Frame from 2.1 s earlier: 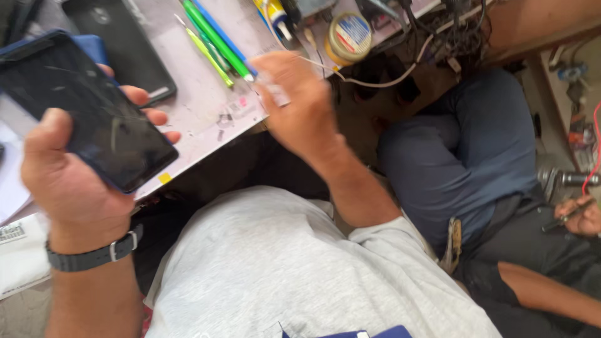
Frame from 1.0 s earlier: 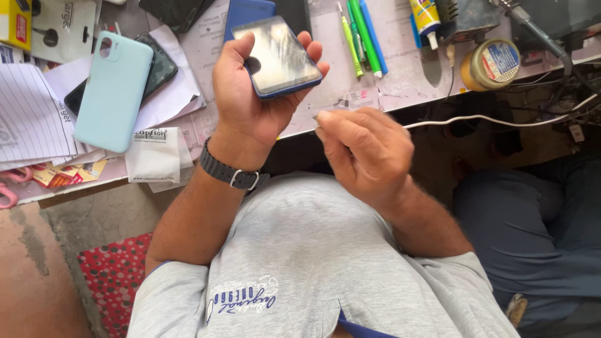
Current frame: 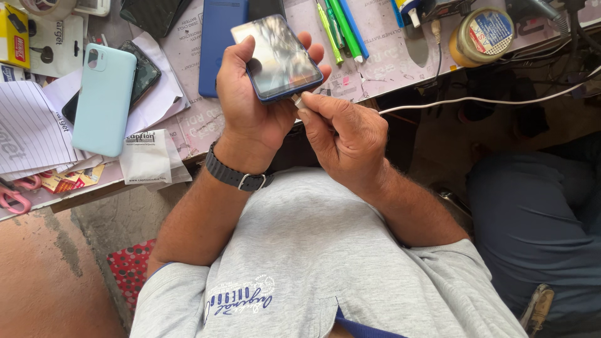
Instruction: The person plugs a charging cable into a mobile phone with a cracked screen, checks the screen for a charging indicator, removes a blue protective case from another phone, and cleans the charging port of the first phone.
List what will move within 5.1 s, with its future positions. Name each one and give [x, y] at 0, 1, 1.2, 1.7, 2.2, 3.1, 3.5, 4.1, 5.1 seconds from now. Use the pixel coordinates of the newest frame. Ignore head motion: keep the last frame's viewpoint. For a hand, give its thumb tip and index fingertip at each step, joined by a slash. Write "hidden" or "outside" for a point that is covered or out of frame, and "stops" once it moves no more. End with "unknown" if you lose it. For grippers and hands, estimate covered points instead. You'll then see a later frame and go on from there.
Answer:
blue phone with cracked screen: [277, 58] [243, 39] [245, 37] [248, 36] [239, 35] [242, 26] [248, 25] [266, 35] [267, 34]
white charging cable: [451, 101] [445, 100] [445, 98] [444, 96] [446, 96] [439, 96] [443, 98] [448, 99] [447, 95]
left hand: [245, 41]/[290, 29] [222, 31]/[252, 6] [222, 29]/[252, 6] [227, 32]/[255, 7] [227, 36]/[247, 3] [235, 29]/outside [232, 26]/outside [214, 30]/[273, 6] [215, 24]/[282, 7]
right hand: [300, 111]/[306, 98] [292, 94]/[300, 83] [291, 95]/[298, 85] [291, 93]/[299, 82] [294, 84]/[303, 77] [297, 80]/[304, 77] [290, 91]/[310, 66] [294, 96]/[315, 72] [235, 167]/[234, 154]

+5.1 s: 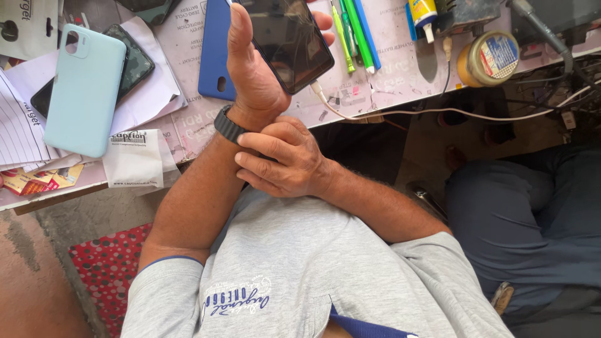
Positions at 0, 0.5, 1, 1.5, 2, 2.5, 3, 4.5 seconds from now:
blue phone with cracked screen: [285, 33] [275, 17] [280, 30] [287, 31] [271, 32] [262, 12] [273, 26] [285, 30]
left hand: [231, 18]/[300, 4] [225, 12]/outside [231, 20]/[299, 2] [231, 21]/[302, 4] [213, 21]/[276, 7] [209, 19]/outside [221, 14]/outside [233, 18]/outside

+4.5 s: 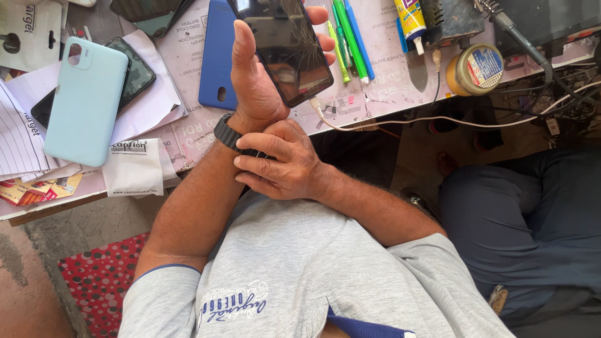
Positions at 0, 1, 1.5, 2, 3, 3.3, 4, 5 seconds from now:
left hand: [235, 30]/[302, 14] [249, 53]/[314, 22] [250, 50]/[316, 16] [252, 51]/[317, 15] [250, 49]/[318, 7] [247, 47]/[317, 8] [249, 46]/[317, 8] [250, 50]/[315, 15]

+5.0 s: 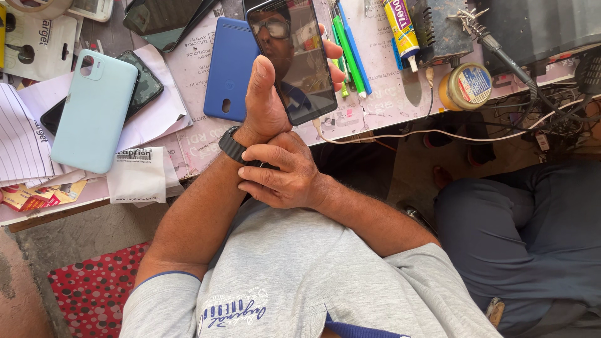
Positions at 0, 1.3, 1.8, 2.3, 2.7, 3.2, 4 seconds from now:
blue phone with cracked screen: [292, 58] [290, 56] [291, 56] [291, 55] [293, 56] [289, 57] [313, 49]
white charging cable: [434, 131] [434, 131] [434, 131] [434, 131] [434, 131] [434, 131] [446, 144]
left hand: [260, 68]/[317, 38] [258, 62]/[314, 34] [258, 62]/[316, 33] [259, 61]/[321, 34] [261, 58]/[323, 29] [257, 55]/[312, 17] [264, 33]/outside
right hand: [240, 184]/[243, 173] [240, 182]/[243, 170] [239, 181]/[242, 169] [240, 181]/[244, 170] [239, 181]/[241, 170] [297, 151]/[316, 139] [332, 111]/[344, 110]

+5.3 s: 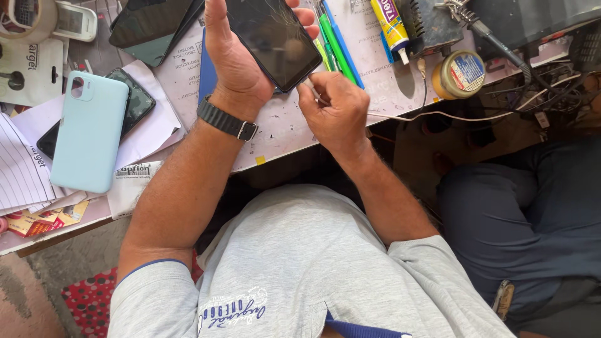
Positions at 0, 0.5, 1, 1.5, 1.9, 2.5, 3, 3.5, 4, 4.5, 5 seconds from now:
blue phone with cracked screen: [270, 34] [291, 26] [332, 26] [318, 23] [319, 23] [293, 32] [304, 34] [318, 30] [291, 42] [297, 59] [300, 61]
left hand: outside outside [311, 28]/outside [319, 36]/outside [314, 31]/[307, 0] [298, 30]/outside [313, 41]/[311, 19] [316, 45]/[323, 22] [288, 9]/[312, 15] [273, 8]/[311, 29] [280, 10]/[318, 36]
right hand: [299, 86]/[315, 80] [306, 83]/[317, 37] [387, 51]/[327, 51] [377, 59]/[321, 60] [369, 64]/[320, 56] [310, 94]/[328, 43] [321, 83]/[325, 70] [333, 81]/[334, 72] [304, 101]/[312, 73] [311, 91]/[307, 78] [318, 90]/[309, 77]

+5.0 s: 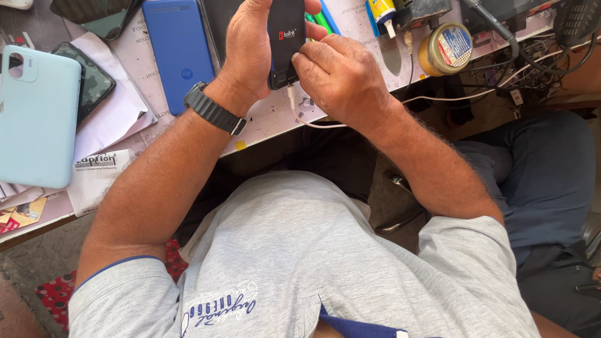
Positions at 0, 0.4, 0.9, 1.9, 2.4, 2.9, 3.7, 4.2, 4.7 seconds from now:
blue phone with cracked screen: [286, 36] [288, 31] [278, 11] [287, 16] [281, 2] [271, 15] [277, 22] [276, 29] [264, 26]
left hand: outside/[306, 7] outside/[304, 4] outside outside outside outside outside outside outside
right hand: [307, 69]/[297, 54] [303, 67]/[299, 54] [292, 70]/[297, 68] [257, 129]/[321, 16] [266, 92]/[283, 18] [319, 49]/[312, 42] [304, 72]/[312, 71] [305, 77]/[310, 76] [315, 90]/[325, 78]

